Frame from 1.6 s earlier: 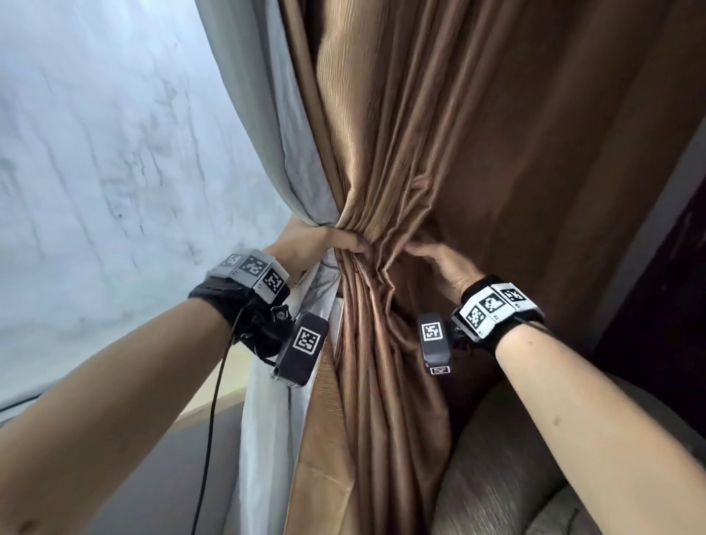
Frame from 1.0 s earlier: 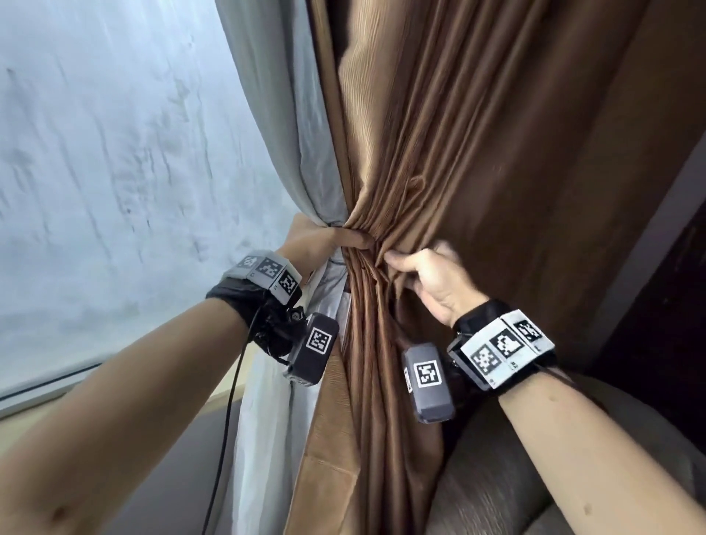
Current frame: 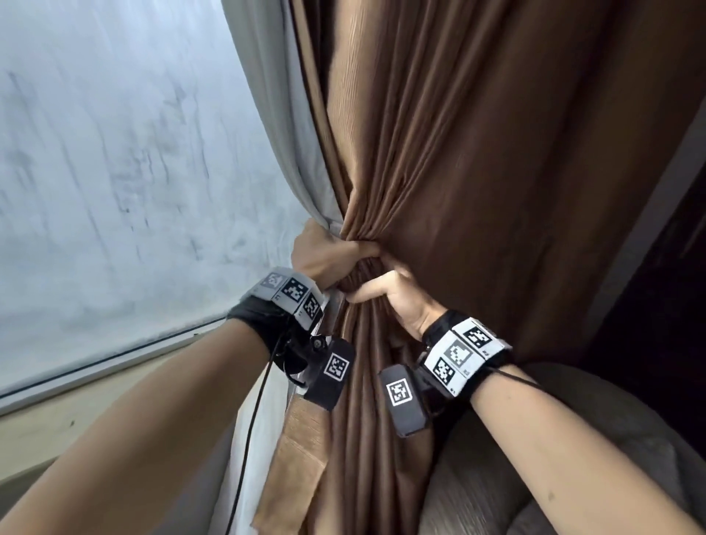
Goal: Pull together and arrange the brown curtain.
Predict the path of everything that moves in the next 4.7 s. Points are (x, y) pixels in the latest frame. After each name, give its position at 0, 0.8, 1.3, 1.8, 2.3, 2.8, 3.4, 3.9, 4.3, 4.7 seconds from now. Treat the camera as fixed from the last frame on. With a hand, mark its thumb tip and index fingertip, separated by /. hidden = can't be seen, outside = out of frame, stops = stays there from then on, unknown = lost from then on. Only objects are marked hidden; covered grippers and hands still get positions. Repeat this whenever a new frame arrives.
brown curtain: (373, 232) (372, 226) (365, 224) (347, 229) (365, 233) (374, 231) (369, 232) (359, 221) (350, 210) (343, 208)
white sheer curtain: (322, 207) (299, 192) (306, 192) (285, 193) (306, 194) (310, 194) (307, 196) (294, 188) (291, 182) (288, 178)
brown fabric tieback strap: (298, 452) (291, 424) (296, 417) (264, 431) (269, 427) (282, 432) (279, 420) (274, 406) (287, 381) (283, 358)
left hand: (381, 245)/(357, 240) (353, 229)/(335, 227) (359, 227)/(342, 222) (353, 247)/(347, 213) (379, 257)/(370, 229) (374, 255)/(359, 225) (378, 255)/(357, 222) (363, 234)/(332, 213) (348, 221)/(328, 203) (342, 217)/(326, 192)
right hand: (345, 296)/(343, 258) (459, 239)/(534, 263) (423, 238)/(426, 251) (372, 224)/(352, 230) (335, 279)/(339, 247) (392, 218)/(392, 235) (419, 232)/(405, 242) (394, 220)/(410, 217) (372, 215)/(416, 214) (378, 199)/(414, 218)

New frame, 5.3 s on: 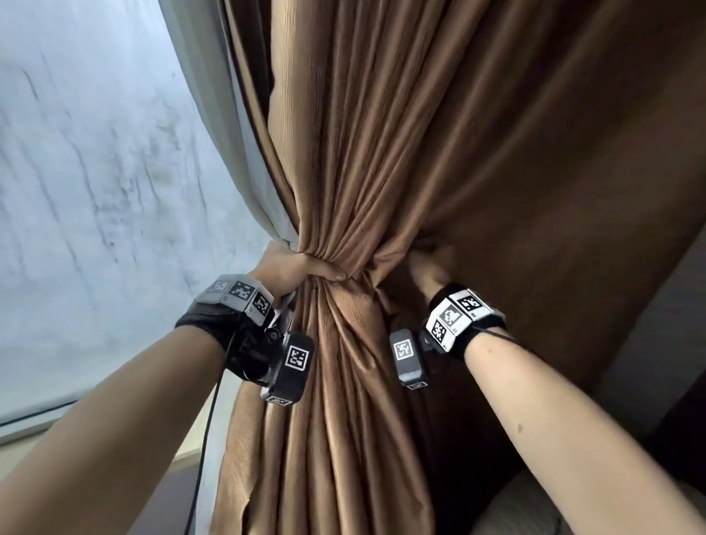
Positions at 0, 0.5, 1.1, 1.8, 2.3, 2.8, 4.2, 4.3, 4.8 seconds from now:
brown curtain: (355, 256) (378, 287) (425, 286) (447, 277) (446, 279) (403, 243) (391, 244) stops
white sheer curtain: (276, 221) (307, 249) (353, 257) (393, 237) (381, 244) (342, 218) (316, 208) (311, 205) (321, 205)
brown fabric tieback strap: (237, 463) outside (285, 524) (333, 451) (340, 469) (280, 479) (261, 451) (261, 447) (261, 444)
left hand: (346, 277)/(326, 240) (380, 314)/(370, 282) (388, 313)/(402, 304) (405, 276)/(426, 253) (400, 288)/(424, 279) (429, 255)/(378, 210) (374, 240)/(350, 219) (370, 238)/(345, 217) (377, 241)/(357, 220)
right hand: (405, 254)/(402, 250) (348, 330)/(355, 294) (364, 320)/(372, 298) (376, 295)/(407, 275) (381, 309)/(395, 288) (353, 275)/(381, 252) (493, 247)/(578, 274) (497, 245)/(587, 276) (457, 266)/(452, 258)

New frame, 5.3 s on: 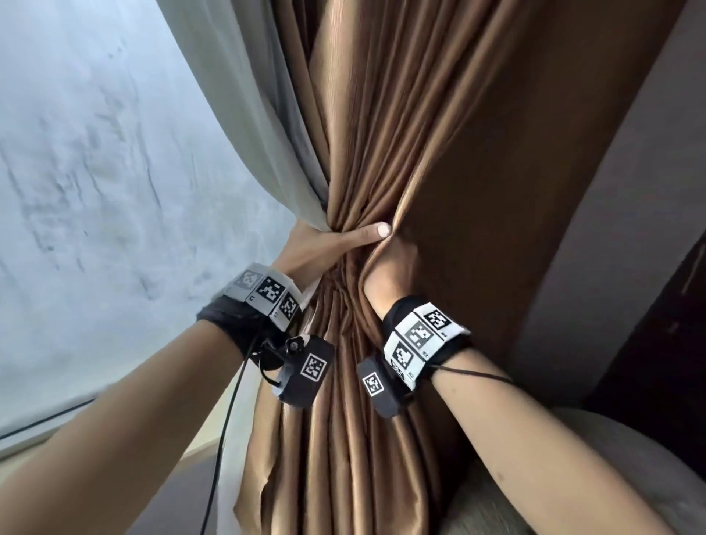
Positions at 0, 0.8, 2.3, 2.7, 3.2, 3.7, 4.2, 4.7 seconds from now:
brown curtain: (370, 226) (372, 225) (349, 229) (356, 230) (368, 232) (356, 222) (366, 225) (353, 224)
white sheer curtain: (307, 204) (316, 206) (270, 196) (271, 198) (283, 201) (290, 201) (307, 203) (292, 201)
brown fabric tieback strap: (258, 463) (273, 465) (243, 443) (242, 436) (245, 457) (239, 447) (264, 456) hidden
left hand: (393, 227)/(358, 194) (393, 223)/(348, 200) (333, 230)/(308, 200) (336, 225)/(310, 198) (346, 231)/(327, 203) (374, 228)/(334, 193) (367, 224)/(338, 202) (359, 227)/(327, 199)
right hand: (374, 240)/(376, 230) (390, 227)/(405, 225) (484, 226)/(491, 246) (448, 221)/(441, 232) (394, 241)/(419, 236) (363, 261)/(368, 245) (396, 253)/(383, 231) (402, 239)/(408, 229)

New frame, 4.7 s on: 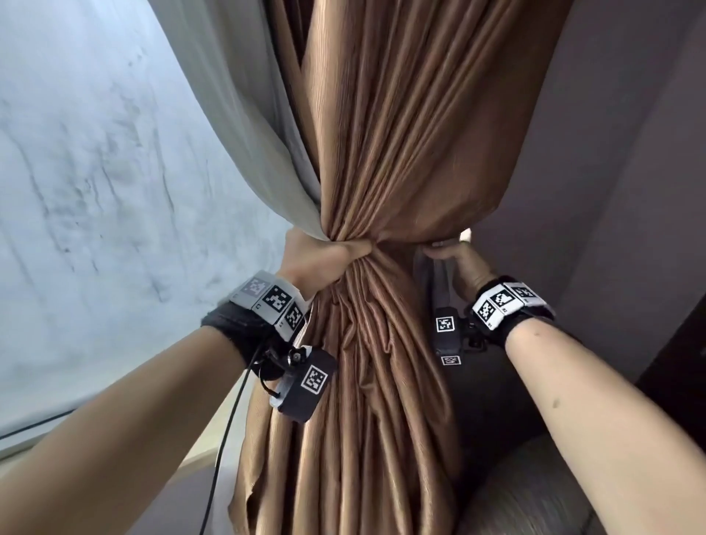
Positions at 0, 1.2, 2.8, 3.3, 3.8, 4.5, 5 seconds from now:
brown curtain: (364, 234) (377, 266) (419, 282) (411, 284) (400, 276) (393, 274) (365, 287)
white sheer curtain: (302, 210) (322, 242) (362, 275) (358, 278) (352, 274) (338, 269) outside
brown fabric tieback strap: hidden (238, 503) (290, 520) (290, 520) (290, 520) (268, 531) (110, 429)
left hand: (369, 238)/(339, 208) (375, 264)/(371, 272) (355, 285)/(344, 266) (358, 274)/(376, 280) (344, 265)/(358, 273) (344, 381)/(330, 362) (170, 315)/(175, 316)
right hand: (414, 250)/(421, 239) (328, 295)/(354, 263) (373, 317)/(372, 298) (365, 315)/(370, 292) (356, 313)/(363, 286) (353, 304)/(364, 285) (369, 314)/(373, 299)

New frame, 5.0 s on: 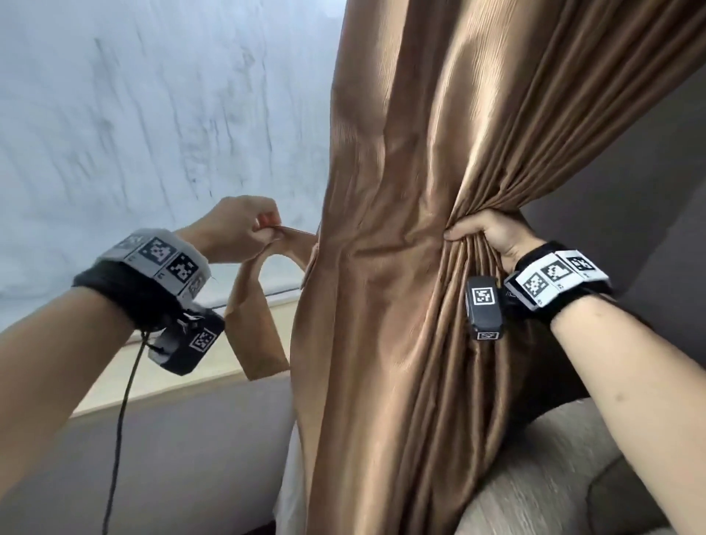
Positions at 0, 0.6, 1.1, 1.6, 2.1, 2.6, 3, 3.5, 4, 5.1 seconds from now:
brown curtain: (441, 221) (457, 223) (466, 216) (487, 221) (484, 218) (472, 217) (486, 216) (505, 223) (502, 221) (503, 227)
white sheer curtain: (290, 485) (305, 465) (398, 205) (425, 205) (427, 207) (413, 207) (420, 206) (439, 213) (436, 211) (445, 197)
brown fabric tieback strap: (254, 292) (311, 342) (372, 315) (427, 342) (411, 344) (362, 373) (365, 249) (415, 269) (415, 255) (436, 254)
left hand: (278, 231)/(281, 233) (346, 227)/(336, 235) (418, 285)/(404, 239) (453, 252)/(423, 221) (447, 271)/(424, 217) (379, 275)/(386, 243) (342, 232)/(364, 241) (406, 228)/(404, 235) (422, 200)/(436, 230) (484, 238)/(468, 232)
right hand: (444, 244)/(443, 238) (459, 254)/(461, 245) (439, 241)/(437, 226) (441, 243)/(446, 222) (439, 239)/(440, 223) (432, 236)/(434, 229) (445, 247)/(446, 236) (462, 260)/(450, 240) (457, 250)/(447, 233) (461, 243)/(457, 238)

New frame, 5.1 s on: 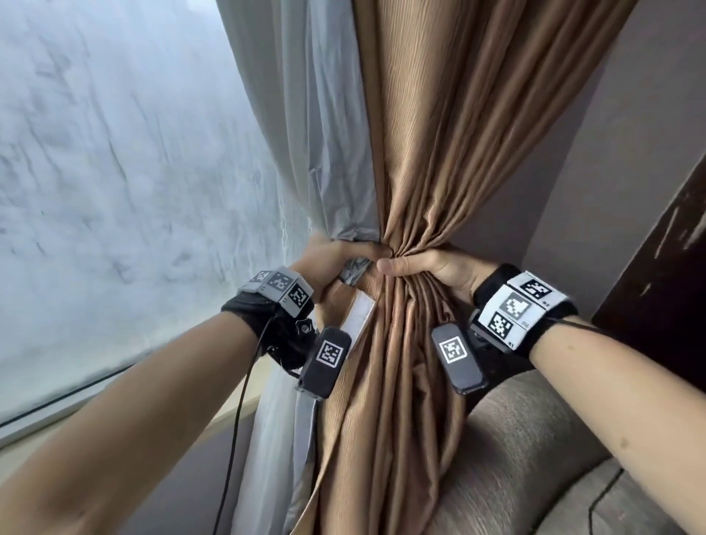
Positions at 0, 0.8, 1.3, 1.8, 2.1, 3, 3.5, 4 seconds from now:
brown curtain: (413, 245) (403, 248) (368, 252) (368, 262) (369, 253) (381, 250) (391, 267) (372, 262)
white sheer curtain: (347, 218) (352, 226) (313, 233) (311, 235) (312, 227) (320, 225) (326, 244) (309, 228)
brown fabric tieback strap: (344, 303) (362, 320) (311, 322) (305, 323) (311, 312) (325, 318) (422, 341) (386, 328)
left hand: (395, 260)/(378, 251) (408, 263)/(373, 230) (357, 282)/(359, 246) (361, 281)/(359, 244) (362, 268)/(344, 228) (381, 247)/(340, 230) (398, 344)/(361, 300) (342, 282)/(315, 265)
right hand: (373, 271)/(368, 261) (410, 277)/(358, 259) unknown

